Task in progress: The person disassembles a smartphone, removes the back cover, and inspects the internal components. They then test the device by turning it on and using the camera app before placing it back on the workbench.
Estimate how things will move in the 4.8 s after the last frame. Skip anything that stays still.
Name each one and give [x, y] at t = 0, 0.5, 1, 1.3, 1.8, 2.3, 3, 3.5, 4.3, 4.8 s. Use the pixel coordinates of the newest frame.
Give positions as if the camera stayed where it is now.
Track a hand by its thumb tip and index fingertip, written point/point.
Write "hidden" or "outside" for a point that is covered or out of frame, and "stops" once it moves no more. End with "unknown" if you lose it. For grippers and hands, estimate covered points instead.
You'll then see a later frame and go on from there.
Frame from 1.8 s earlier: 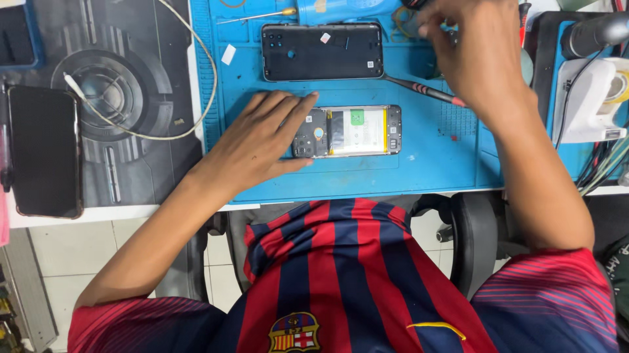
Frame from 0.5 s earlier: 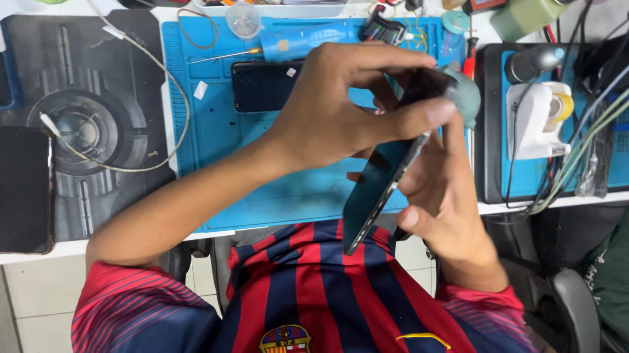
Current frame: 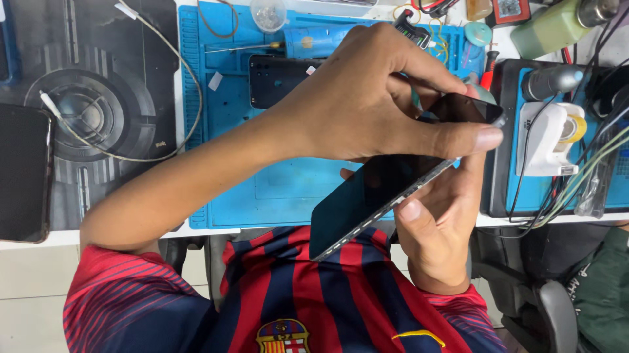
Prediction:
black smartphone without back cover: [408, 178] [400, 178] [399, 169] [402, 158] [397, 172] [392, 174] [393, 175] [394, 172] [390, 169] [390, 169]
left hand: [480, 151]/[465, 116] [472, 157]/[449, 109] [424, 164]/[441, 63] [382, 226]/[400, 188] [368, 230]/[392, 209] [365, 223]/[388, 205] [365, 228]/[390, 208] [370, 226]/[392, 209] [365, 221]/[386, 204] [365, 224]/[391, 206]
right hand: [405, 198]/[459, 106] [400, 196]/[438, 106] [408, 172]/[476, 99] [406, 180]/[476, 119] [408, 205]/[476, 130] [416, 209]/[470, 135] [402, 209]/[468, 135] [415, 207]/[474, 128] [412, 203]/[463, 130] [414, 201]/[461, 131]

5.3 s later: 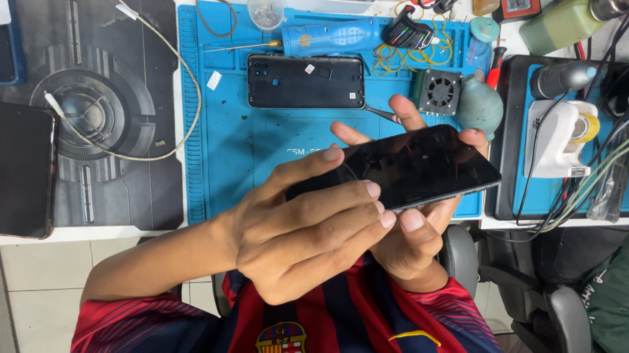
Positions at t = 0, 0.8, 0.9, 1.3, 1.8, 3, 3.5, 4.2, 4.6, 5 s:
black smartphone without back cover: [387, 175] [388, 179] [388, 179] [390, 184] [394, 188] stops
left hand: [361, 225]/[384, 219] [361, 231]/[383, 232] [360, 232]/[381, 233] [345, 236]/[376, 234] [346, 239]/[379, 237] [344, 243]/[379, 238] [344, 240]/[374, 239] [342, 240]/[376, 239] [343, 240]/[375, 238] [344, 245]/[375, 238]
right hand: [408, 214]/[461, 134] [405, 223]/[464, 140] [408, 225]/[467, 138] [402, 231]/[470, 144] [404, 236]/[476, 147] [404, 238]/[479, 147] [404, 236]/[476, 149] [413, 237]/[476, 151] [431, 234]/[480, 150] [428, 233]/[469, 155]

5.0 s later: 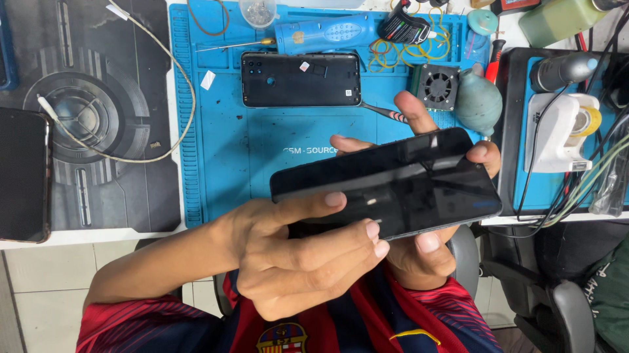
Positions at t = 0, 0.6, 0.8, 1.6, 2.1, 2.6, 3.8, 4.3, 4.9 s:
left hand: [338, 246]/[370, 239] [344, 237]/[364, 237] [354, 235]/[370, 237] [335, 248]/[361, 239] [337, 236]/[364, 233] [337, 237]/[365, 233] [367, 234]/[359, 145] [370, 232]/[343, 134] [377, 226]/[341, 133]
right hand: [423, 234]/[465, 153] [419, 231]/[458, 154] [419, 225]/[460, 148] [417, 237]/[469, 159] [394, 229]/[465, 144] [393, 229]/[466, 145] [412, 229]/[488, 125] [414, 220]/[482, 129] [413, 222]/[477, 134]

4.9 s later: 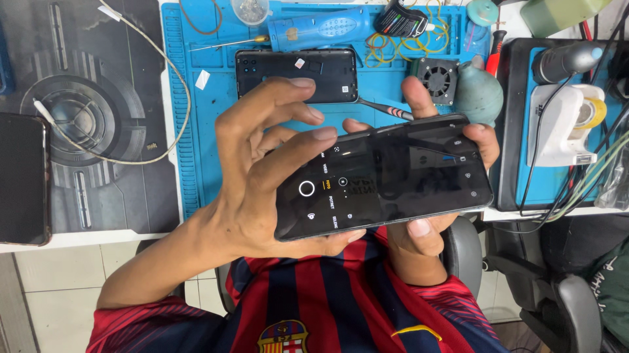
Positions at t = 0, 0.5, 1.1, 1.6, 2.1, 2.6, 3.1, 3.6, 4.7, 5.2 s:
black smartphone without back cover: [381, 177] [379, 175] [405, 172] [403, 170] [403, 171] [401, 171] [403, 171] [393, 123] [382, 103] [390, 118]
left hand: [369, 222]/[323, 128] [352, 243]/[303, 115] [306, 188]/[337, 132] [312, 184]/[336, 132] [317, 172]/[337, 135] [310, 174]/[337, 132] [335, 202]/[357, 155] [355, 224]/[347, 136] [357, 199]/[336, 122] [355, 218]/[341, 135]
right hand: [406, 218]/[471, 126] [412, 214]/[481, 121] [423, 211]/[530, 127] [423, 209]/[528, 123] [425, 210]/[526, 123] [429, 209]/[526, 119] [432, 209]/[536, 89] [463, 174]/[435, 64] [399, 184]/[430, 81] [442, 158]/[440, 76]

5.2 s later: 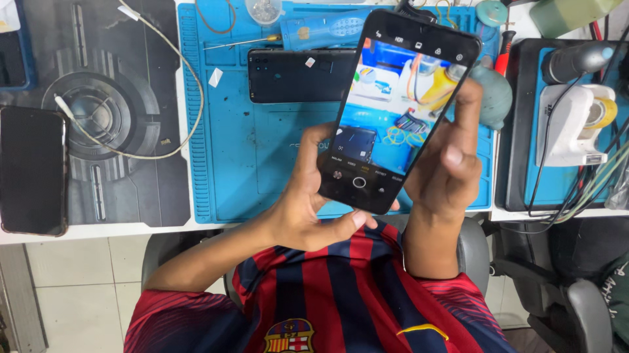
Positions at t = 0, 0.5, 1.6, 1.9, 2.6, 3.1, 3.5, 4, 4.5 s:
black smartphone without back cover: [398, 113] [407, 148] [412, 155] [411, 154] [408, 158] stops
left hand: [363, 211]/[349, 130] [337, 227]/[360, 152] [335, 230]/[362, 158] [333, 231]/[362, 157] [331, 225]/[364, 149] [332, 226]/[365, 152] stops
right hand: [449, 151]/[447, 72] [456, 179]/[490, 72] [449, 181]/[486, 105] [446, 186]/[484, 100] [444, 184]/[475, 110] [446, 183]/[477, 105] [446, 184]/[479, 105] [460, 172]/[479, 110] [465, 173]/[481, 132]

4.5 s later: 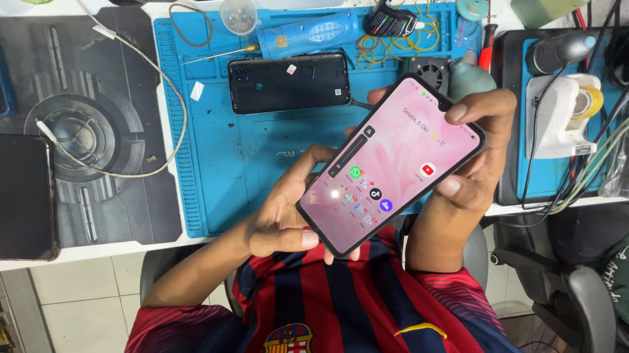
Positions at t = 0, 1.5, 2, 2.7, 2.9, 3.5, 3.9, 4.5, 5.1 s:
right hand: [443, 175]/[460, 130] [440, 172]/[459, 122] [442, 176]/[459, 122] [442, 171]/[459, 119] [442, 172]/[456, 120] [430, 176]/[454, 109] [429, 179]/[452, 112] stops

